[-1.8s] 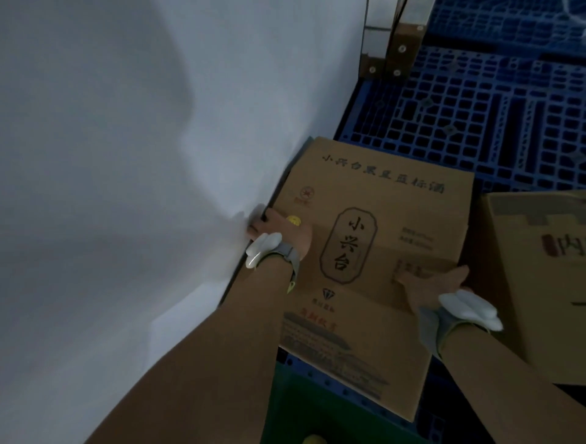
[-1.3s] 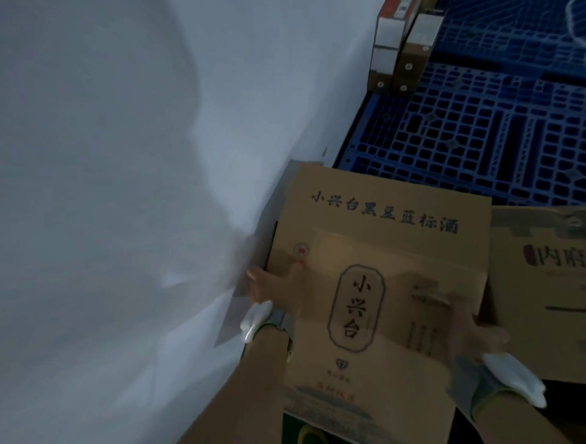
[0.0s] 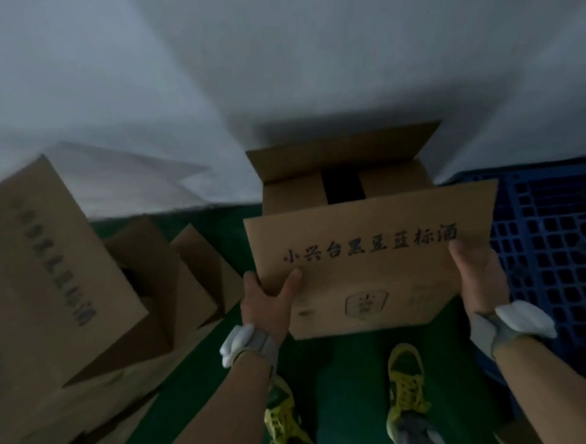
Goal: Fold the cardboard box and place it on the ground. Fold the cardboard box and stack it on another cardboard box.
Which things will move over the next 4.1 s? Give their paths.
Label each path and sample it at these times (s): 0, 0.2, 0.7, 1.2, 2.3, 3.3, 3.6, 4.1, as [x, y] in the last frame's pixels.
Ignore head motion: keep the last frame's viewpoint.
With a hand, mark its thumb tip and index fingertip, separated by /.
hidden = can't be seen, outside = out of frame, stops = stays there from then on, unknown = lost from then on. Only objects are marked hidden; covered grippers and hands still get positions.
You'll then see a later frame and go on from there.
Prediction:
brown 小兴台 cardboard box: [362, 238] [353, 233] [355, 279] [347, 280] [411, 213] [382, 202] stops
left hand: [307, 270]/[277, 271] [302, 274]/[275, 275] [306, 312]/[259, 293] [307, 313]/[278, 281] [387, 203]/[353, 209] outside/[563, 209] outside outside
right hand: [449, 233]/[464, 233] [417, 253]/[435, 248] [401, 294]/[449, 304] [398, 301]/[408, 263] [468, 221]/[506, 192] outside outside outside

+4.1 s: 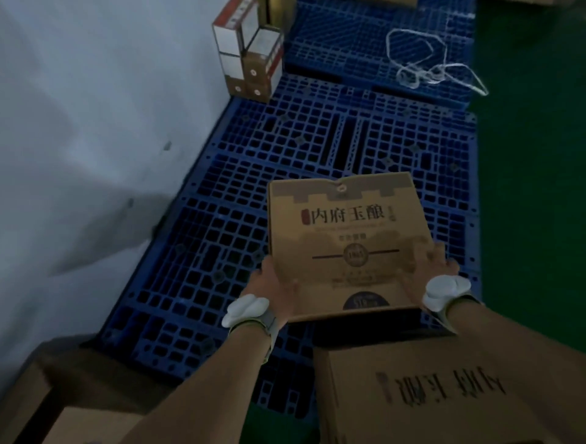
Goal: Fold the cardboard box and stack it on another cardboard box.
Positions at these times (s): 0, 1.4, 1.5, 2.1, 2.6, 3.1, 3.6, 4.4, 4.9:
brown 内府玉酿 cardboard box: [348, 245] [246, 184] [201, 195] [132, 297] [188, 341] [137, 354] [168, 327] [220, 353] [212, 376]
left hand: [296, 277]/[269, 255] outside unknown
right hand: [394, 269]/[419, 239] [129, 223]/[275, 145] unknown

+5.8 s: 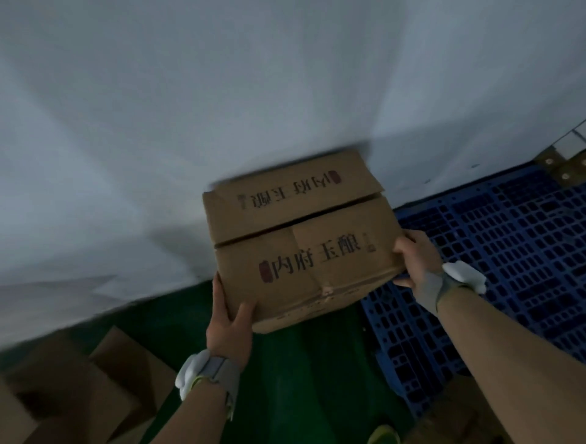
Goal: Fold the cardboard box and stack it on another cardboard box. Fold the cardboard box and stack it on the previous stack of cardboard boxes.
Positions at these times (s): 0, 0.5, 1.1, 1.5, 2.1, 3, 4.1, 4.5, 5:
brown 内府玉酿 cardboard box: [302, 238] [291, 233] [295, 237] [293, 237] [296, 287] stops
creased brown 内府玉酿 cardboard box: [453, 417] [453, 417] [453, 417] [453, 417] [453, 417] outside outside [456, 94] [300, 148]
left hand: [254, 292]/[220, 266] [235, 279]/[214, 261] [248, 278]/[213, 268] [261, 285]/[226, 241] outside/[541, 397] outside/[488, 421] unknown
right hand: [395, 242]/[394, 232] [384, 242]/[371, 226] [360, 226]/[380, 225] [378, 260]/[419, 245] outside outside unknown

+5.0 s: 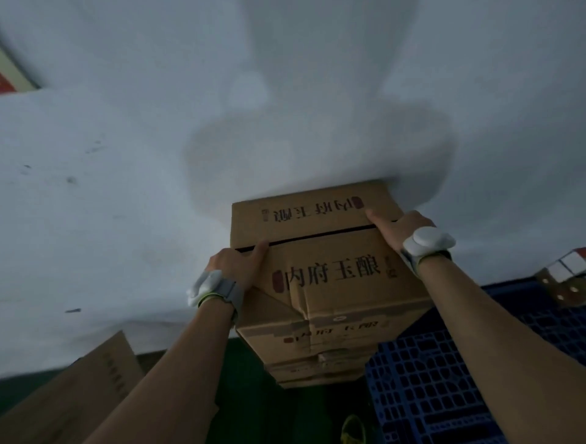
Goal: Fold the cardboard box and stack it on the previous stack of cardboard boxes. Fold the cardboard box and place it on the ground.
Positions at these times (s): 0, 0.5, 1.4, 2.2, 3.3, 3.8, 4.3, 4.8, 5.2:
creased brown 内府玉酿 cardboard box: [325, 265] [322, 282] [330, 296] stops
brown 小兴台 cardboard box with narrow white label: [78, 398] [78, 398] [78, 398] [78, 398] [87, 437] [98, 435] outside outside outside
left hand: [267, 238]/[243, 268] [268, 251]/[243, 273] [208, 288]/[189, 297] outside [55, 398]/[58, 386] [84, 367]/[77, 358] [113, 391]/[110, 373] outside outside
right hand: [369, 206]/[399, 230] [366, 221]/[402, 228] [286, 238]/[302, 217] [11, 429]/[40, 384] outside/[105, 434] [95, 435]/outside outside outside outside

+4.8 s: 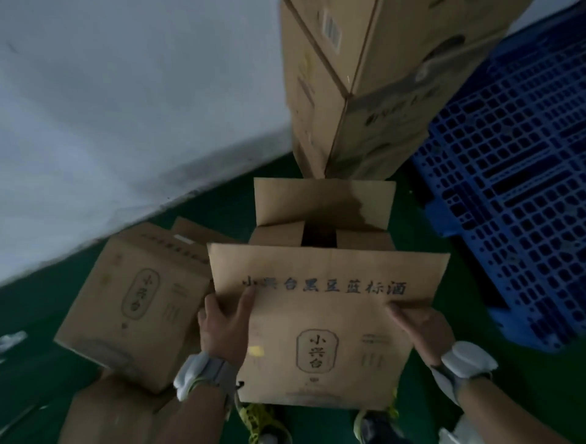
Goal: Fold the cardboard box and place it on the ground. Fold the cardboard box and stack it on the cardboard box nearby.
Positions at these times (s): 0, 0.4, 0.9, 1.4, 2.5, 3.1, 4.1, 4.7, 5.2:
brown 小兴台 cardboard box with narrow white label: [325, 302] [336, 307] [340, 323] [333, 381] [350, 385] [341, 299] [268, 209] [272, 198] [284, 180]
left hand: [253, 289]/[228, 291] [282, 347]/[254, 336] [284, 365]/[256, 377] [284, 409]/[254, 412] [303, 380]/[266, 364] [251, 289]/[230, 291] [205, 199]/[188, 219] [224, 211]/[212, 219] [222, 202]/[214, 214]
right hand: [379, 305]/[387, 307] [383, 368]/[386, 360] [392, 372]/[406, 379] [422, 347]/[423, 341] [365, 367]/[388, 380] [363, 284]/[390, 297] [276, 153]/[306, 154] [288, 191]/[316, 200] [291, 184]/[286, 199]

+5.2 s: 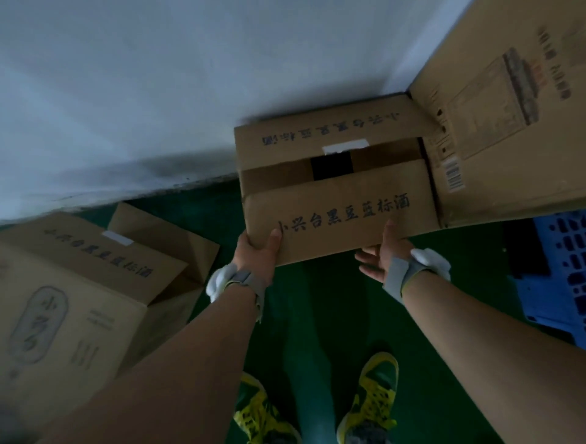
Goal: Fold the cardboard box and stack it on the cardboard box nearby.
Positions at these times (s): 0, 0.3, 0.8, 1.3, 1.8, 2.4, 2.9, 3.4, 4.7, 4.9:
brown 小兴台 cardboard box with narrow white label: [337, 183] [248, 374] stops
brown 小兴台 cardboard box with wide white label: [82, 307] [82, 307] [41, 334] [24, 328] outside outside outside outside outside outside
left hand: [277, 224]/[255, 231] [212, 288]/[203, 288] [118, 344]/[111, 317] [68, 366]/[51, 347] outside outside outside outside outside outside/[105, 436]
right hand: [389, 221]/[368, 237] [296, 273]/[286, 298] [136, 297]/[169, 293] [98, 297]/[142, 289] [16, 422]/[70, 427] outside outside outside/[270, 421] [296, 422]/[347, 423] [296, 421]/[329, 443]

